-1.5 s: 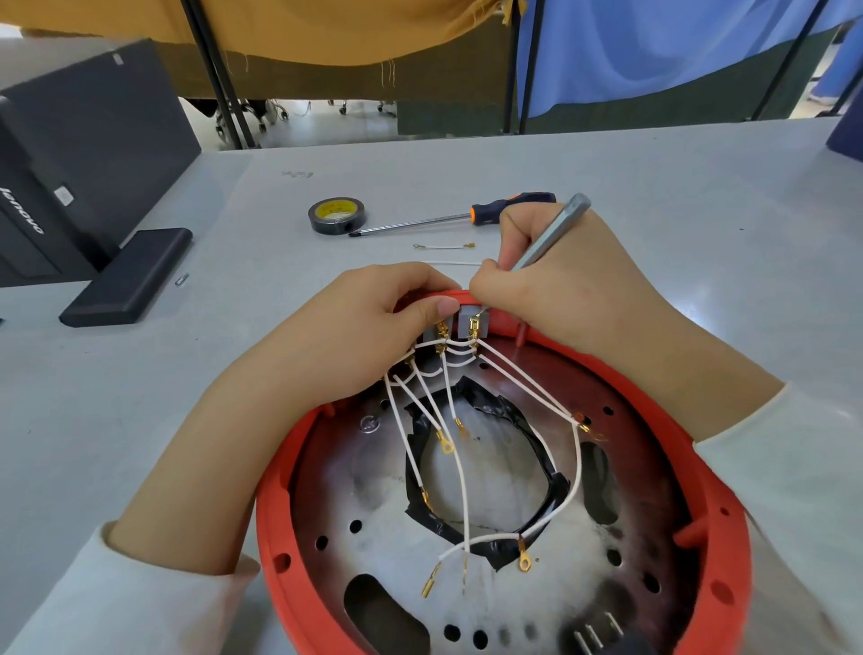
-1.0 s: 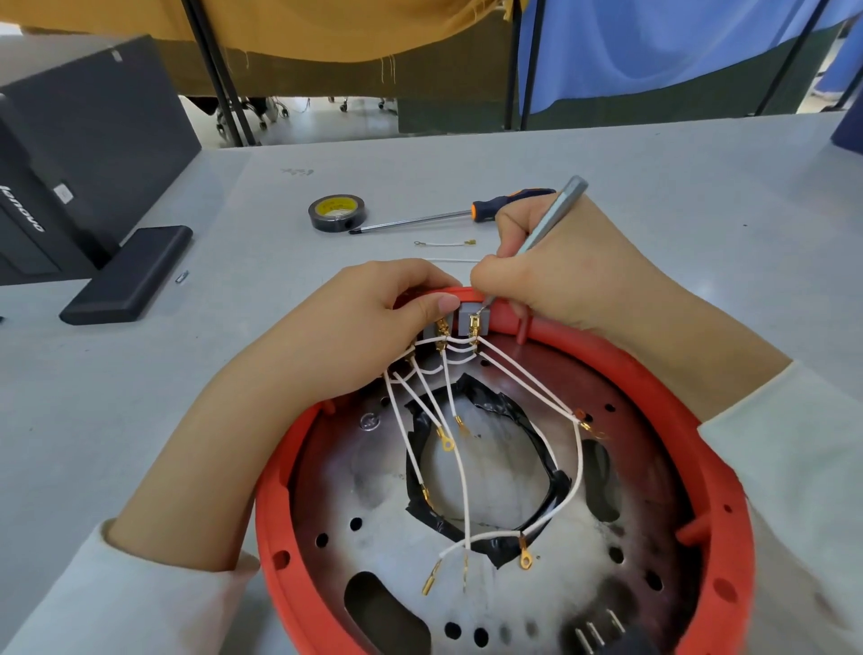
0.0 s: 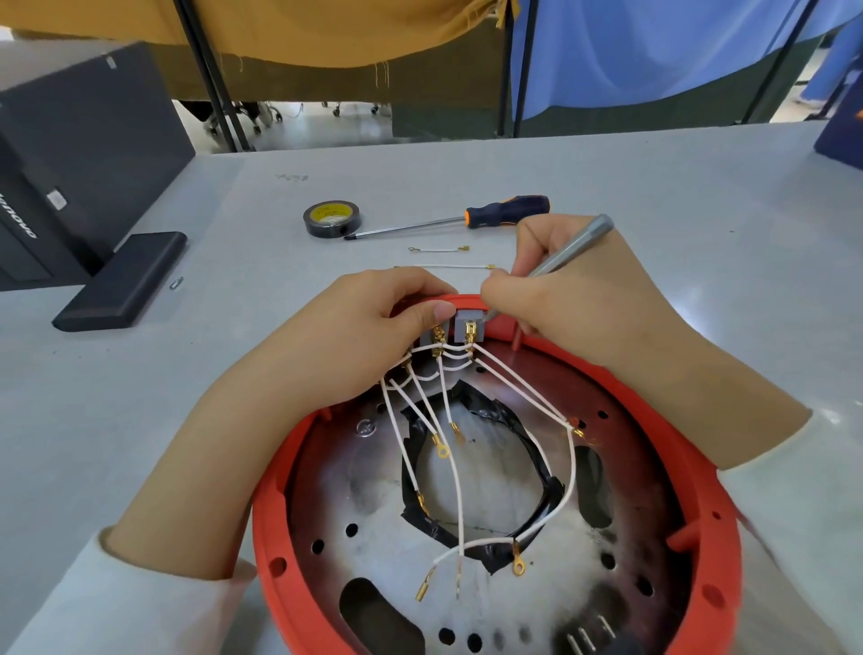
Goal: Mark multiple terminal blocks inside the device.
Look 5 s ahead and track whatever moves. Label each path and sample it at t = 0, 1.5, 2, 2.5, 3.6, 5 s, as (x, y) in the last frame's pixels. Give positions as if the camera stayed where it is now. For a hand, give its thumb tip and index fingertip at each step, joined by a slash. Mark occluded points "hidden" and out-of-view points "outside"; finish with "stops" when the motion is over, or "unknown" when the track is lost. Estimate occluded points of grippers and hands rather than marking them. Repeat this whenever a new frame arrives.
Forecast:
gray metal marking pen: (554, 262) (525, 244) (546, 242) (544, 264) (546, 255) (525, 274)
round red cooker base with wiring: (496, 505) (498, 505) (500, 504) (498, 504) (498, 505) (511, 535)
left hand: (453, 298)/(469, 298) (450, 297)/(466, 299) (452, 297)/(467, 297) (452, 297)/(468, 295) (453, 298)/(468, 300) (449, 315)/(478, 311)
right hand: (483, 272)/(526, 282) (482, 279)/(514, 274) (464, 259)/(508, 269) (491, 263)/(530, 280) (496, 262)/(536, 275) (454, 283)/(504, 296)

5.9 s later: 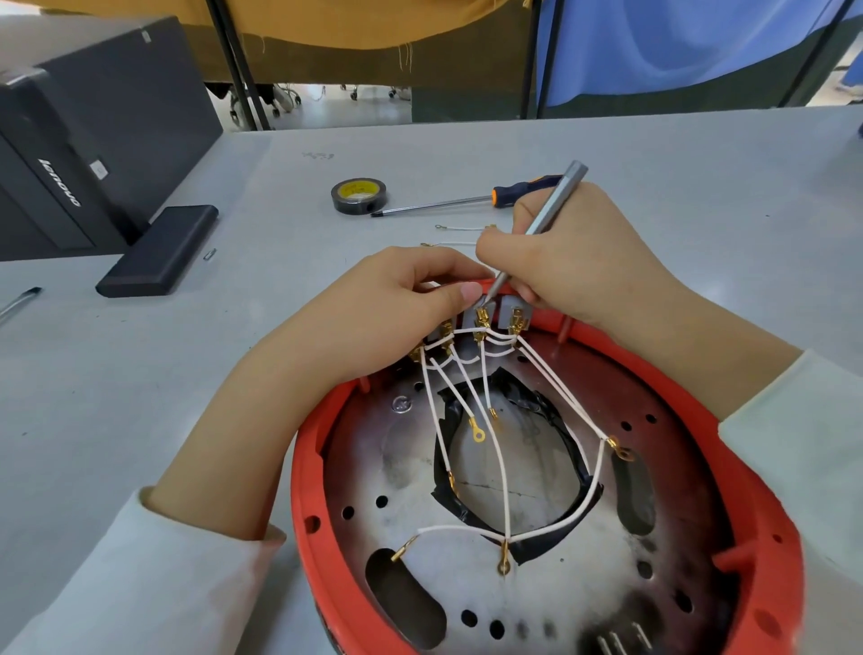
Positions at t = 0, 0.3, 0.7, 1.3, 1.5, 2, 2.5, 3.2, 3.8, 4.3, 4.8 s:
gray metal marking pen: (535, 230) (556, 234) (550, 236) (523, 223) (521, 225) (526, 221) (517, 219) (477, 221) (480, 224) (488, 223) (485, 236)
left hand: (480, 285)/(509, 275) (480, 284)/(506, 278) (484, 283)/(513, 279) (482, 288)/(510, 279) (480, 285)/(512, 281) (482, 284)/(511, 274) (469, 276)/(514, 277) (463, 274)/(500, 286) stops
right hand: (481, 236)/(517, 254) (497, 237)/(538, 258) (479, 236)/(534, 257) (479, 237)/(513, 254) (478, 237)/(515, 251) (484, 226)/(516, 246) (473, 214)/(518, 244) (434, 197)/(483, 243) (435, 199)/(483, 244) (443, 197)/(490, 246) (441, 211)/(487, 258)

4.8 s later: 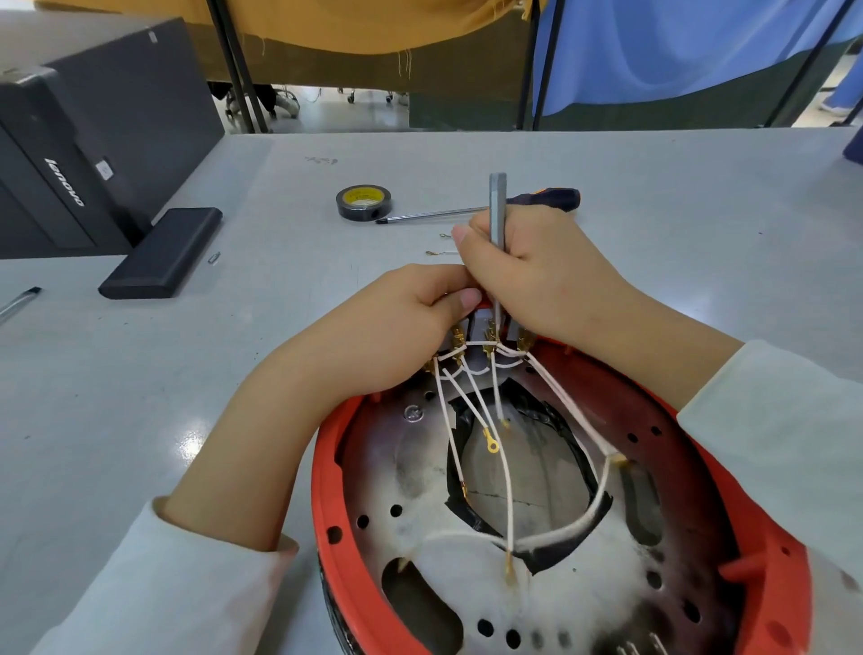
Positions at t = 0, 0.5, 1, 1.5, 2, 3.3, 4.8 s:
gray metal marking pen: (498, 249) (536, 212) (582, 240) (605, 262) (594, 255) (575, 261) (583, 265)
round red cooker base with wiring: (556, 511) (551, 506) (537, 500) (533, 505) (521, 517) (517, 511) (519, 508)
left hand: (473, 282)/(505, 300) (481, 284)/(519, 292) (463, 270)/(498, 269) (450, 300)/(470, 301) (477, 302)/(511, 305) (482, 297)/(514, 299) (490, 298)/(515, 298)
right hand: (454, 223)/(499, 270) (470, 190)/(514, 236) (513, 224)/(520, 260) (543, 235)/(544, 270) (497, 252)/(561, 277) (503, 268)/(548, 279) (499, 277)/(547, 289)

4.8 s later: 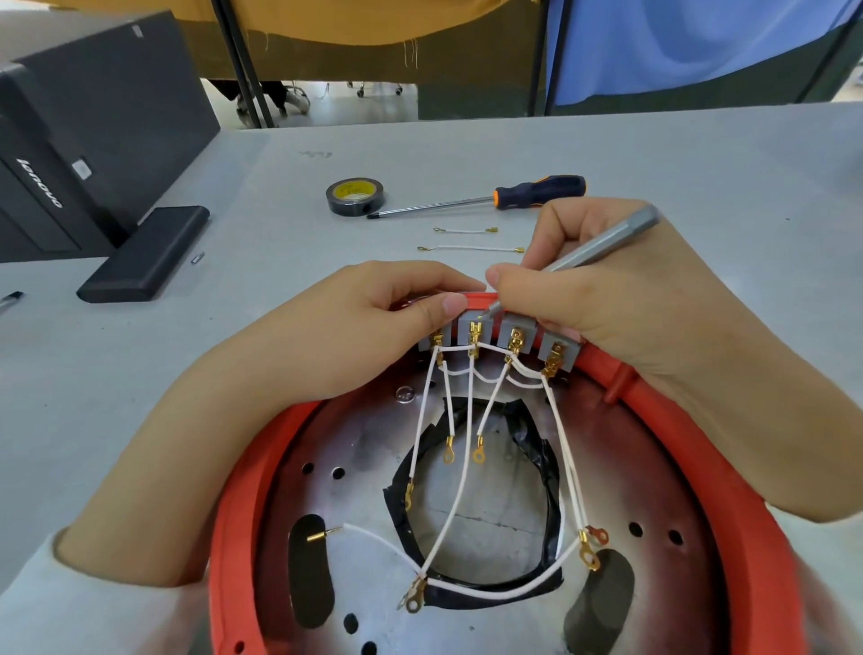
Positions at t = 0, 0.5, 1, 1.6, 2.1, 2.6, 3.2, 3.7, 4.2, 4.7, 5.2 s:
gray metal marking pen: (573, 259) (571, 261) (558, 279) (567, 253) (566, 260) (561, 247) (567, 257) (557, 248) (593, 241) (565, 257) (557, 251)
right hand: (479, 274)/(533, 288) (485, 264)/(541, 284) (469, 280)/(538, 291) (498, 267)/(544, 277) (485, 265)/(536, 284) (497, 270)/(539, 281) (484, 276)/(532, 284) (478, 262)/(526, 280) (523, 190)/(557, 268) (506, 209)/(548, 274) (502, 227)/(554, 275)

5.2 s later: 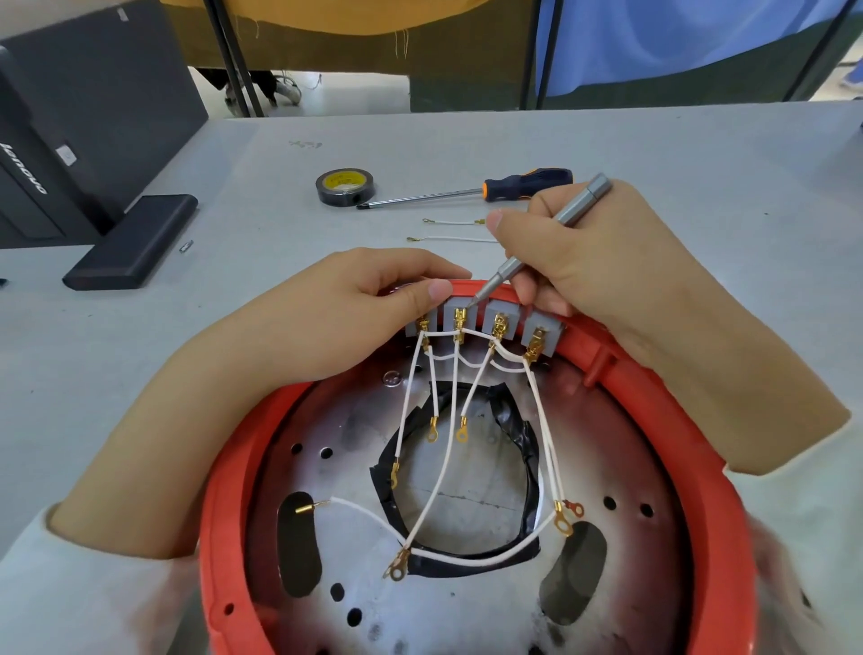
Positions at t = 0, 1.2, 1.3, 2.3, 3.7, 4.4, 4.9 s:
gray metal marking pen: (539, 239) (543, 236) (541, 236) (556, 241) (520, 238) (528, 217) (519, 233)
right hand: (487, 216)/(535, 261) (503, 203)/(520, 262) (501, 204)/(517, 263) (511, 207)/(535, 270) (470, 218)/(516, 262) (476, 167)/(499, 242) (471, 171)/(491, 252)

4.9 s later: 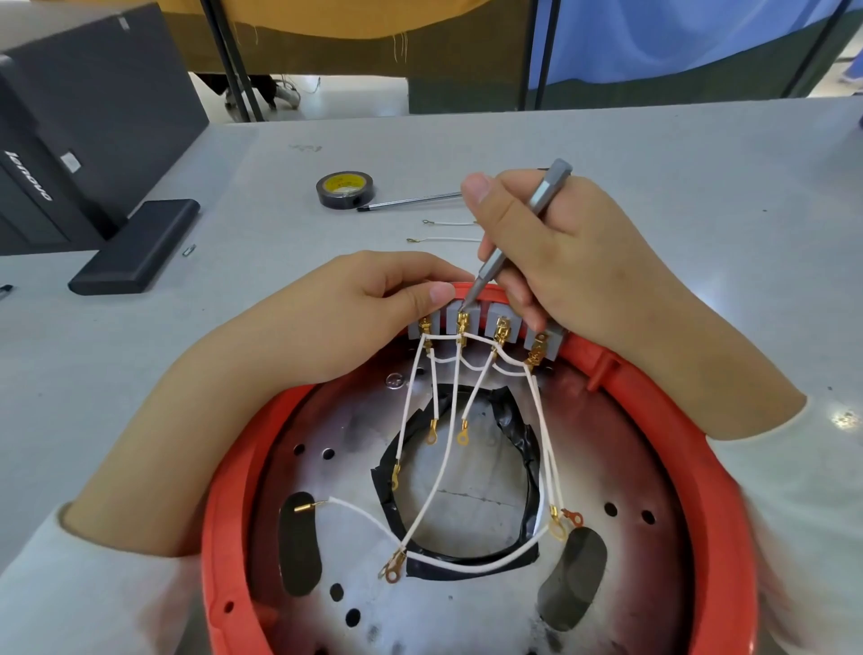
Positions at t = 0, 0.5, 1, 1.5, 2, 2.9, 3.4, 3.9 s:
gray metal marking pen: (516, 234) (511, 230) (512, 235) (516, 229) (498, 222) stops
right hand: (468, 173)/(489, 253) (450, 190)/(501, 249) (456, 189)/(495, 255) (459, 184)/(488, 254) (461, 192)/(477, 254) (449, 200)/(495, 242) (455, 183)/(480, 247) (448, 174)/(482, 247)

